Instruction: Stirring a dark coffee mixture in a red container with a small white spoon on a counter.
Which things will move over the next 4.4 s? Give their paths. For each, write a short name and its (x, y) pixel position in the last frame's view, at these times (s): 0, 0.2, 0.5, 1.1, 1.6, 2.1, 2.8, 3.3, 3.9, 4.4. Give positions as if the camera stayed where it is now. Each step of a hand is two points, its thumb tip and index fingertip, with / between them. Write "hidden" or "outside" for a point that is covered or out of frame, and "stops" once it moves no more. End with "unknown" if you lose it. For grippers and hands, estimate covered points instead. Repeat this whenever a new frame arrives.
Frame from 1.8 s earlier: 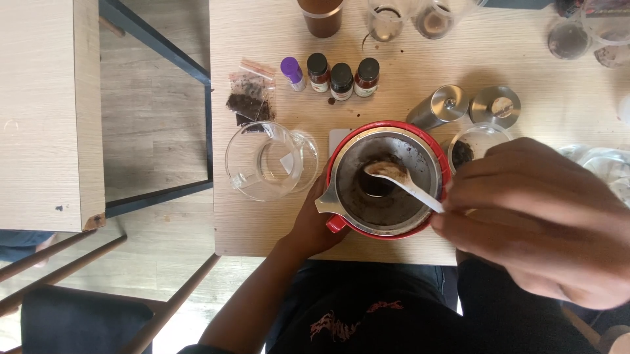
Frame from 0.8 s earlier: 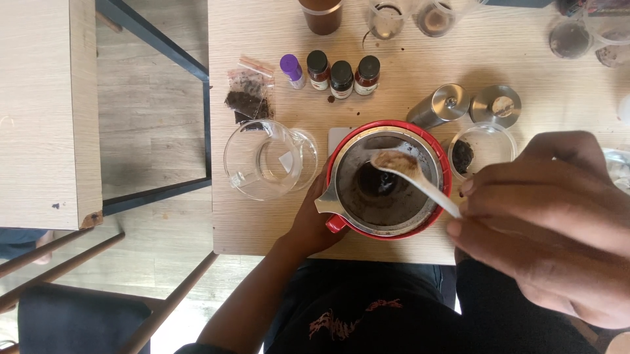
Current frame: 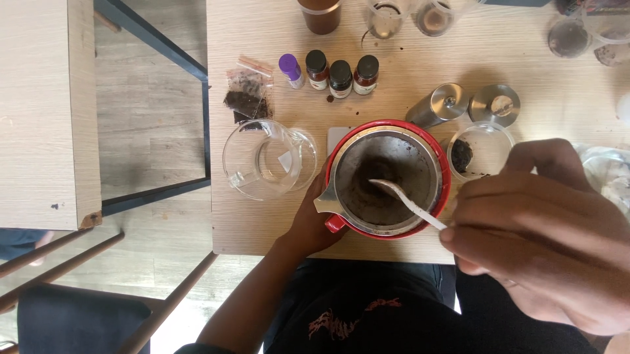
small white plastic spoon: (413, 206) (423, 191) (420, 190) (414, 192) (398, 220) (412, 195) (424, 184) (407, 205) (413, 184) (399, 196)
left hand: (364, 215)/(341, 159) (365, 214)/(340, 157) (365, 213)/(341, 158) (364, 215)/(341, 162) (364, 214)/(337, 157) (363, 215)/(350, 170) (357, 218)/(354, 184) (366, 219)/(346, 163) (364, 215)/(341, 161) (364, 214)/(341, 158)
right hand: (457, 244)/(447, 242) (441, 231)/(453, 230) (446, 235)/(450, 225) (455, 224)/(441, 221) (424, 265)/(434, 254) (460, 236)/(437, 223) (460, 237)/(451, 217) (444, 244)/(434, 231) (440, 241)/(434, 221) (439, 241)/(419, 225)

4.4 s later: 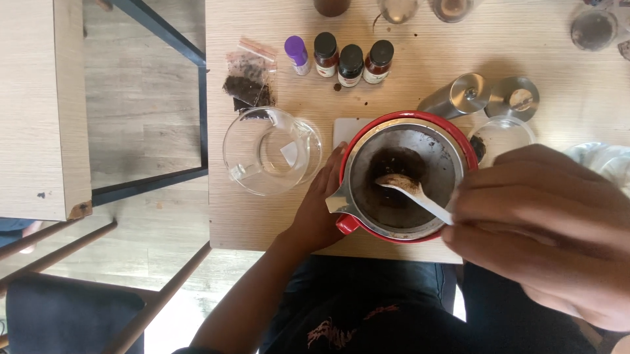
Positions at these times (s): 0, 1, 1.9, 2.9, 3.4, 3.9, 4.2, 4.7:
small white plastic spoon: (421, 200) (439, 194) (437, 197) (437, 195) (433, 203) (431, 181) (431, 181) (424, 193)
right hand: (468, 252)/(443, 233) (471, 262)/(457, 240) (470, 249)/(452, 229) (482, 244)/(464, 234) (481, 255)/(461, 237) (486, 209)/(465, 213) (483, 219)/(467, 210) (468, 233)/(461, 217)

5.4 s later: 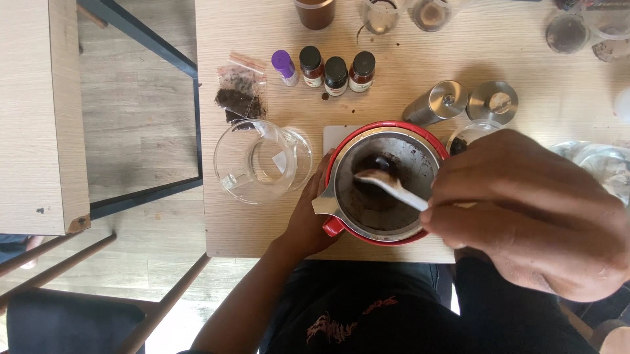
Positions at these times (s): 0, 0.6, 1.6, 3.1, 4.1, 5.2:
small white plastic spoon: (399, 193) (422, 196) (403, 194) (410, 199) (397, 189) (402, 206)
right hand: (452, 234)/(434, 220) (453, 247)/(443, 213) (458, 240)/(429, 216) (433, 247)/(433, 236) (437, 233)/(424, 216) (443, 252)/(432, 235)

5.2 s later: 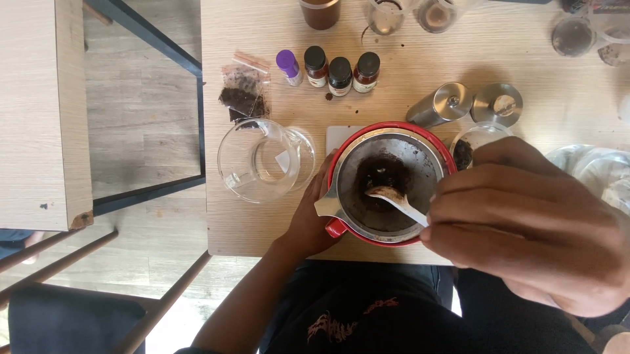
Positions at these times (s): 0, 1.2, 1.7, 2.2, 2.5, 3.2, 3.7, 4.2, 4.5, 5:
small white plastic spoon: (405, 206) (404, 182) (405, 191) (398, 193) (406, 209) (401, 185) (402, 202) (403, 191) (404, 187) (407, 211)
right hand: (445, 253)/(435, 236) (459, 223)/(432, 207) (438, 225)/(435, 218) (451, 235)/(428, 224) (459, 237)/(444, 238) (443, 215)/(432, 202) (460, 231)/(436, 235) (450, 218)/(428, 210) (451, 225)/(439, 216) (461, 249)/(438, 241)

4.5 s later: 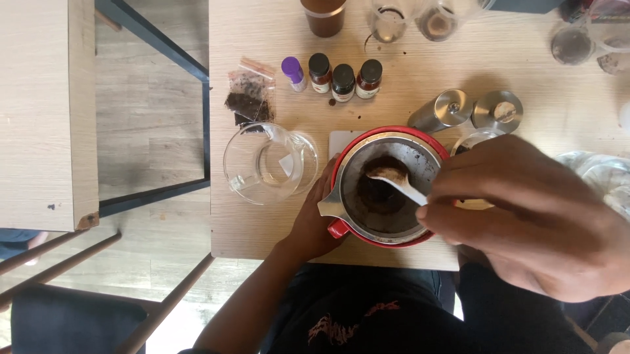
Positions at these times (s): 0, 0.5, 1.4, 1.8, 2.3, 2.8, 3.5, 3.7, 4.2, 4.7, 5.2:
small white plastic spoon: (405, 188) (407, 210) (406, 201) (409, 182) (405, 188) (404, 199) (400, 192) (410, 186) (402, 192) (407, 200) (412, 197)
right hand: (450, 224)/(438, 216) (458, 246)/(437, 239) (457, 241)/(437, 231) (447, 209)/(441, 202) (456, 221)/(436, 208) (448, 230)/(433, 222) (433, 217)/(426, 217) (445, 223)/(437, 213) (445, 234)/(427, 221) (447, 243)/(442, 234) (453, 248)/(445, 234)

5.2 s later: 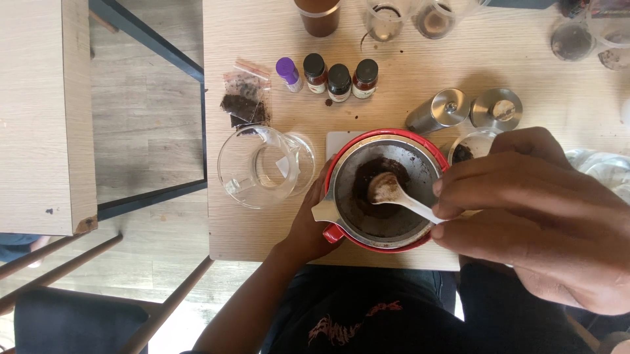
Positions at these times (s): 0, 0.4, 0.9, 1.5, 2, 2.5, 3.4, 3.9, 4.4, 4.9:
small white plastic spoon: (408, 202) (412, 201) (392, 209) (398, 196) (414, 208) (393, 211) (392, 204) stops
right hand: (450, 254)/(441, 240) (439, 245)/(452, 238) (447, 249)/(443, 240) (441, 235)/(437, 223) (442, 245)/(444, 239) (442, 267)/(434, 253) (449, 230)/(422, 240) (440, 228)/(422, 238) (440, 228)/(419, 241) (445, 230)/(420, 238)

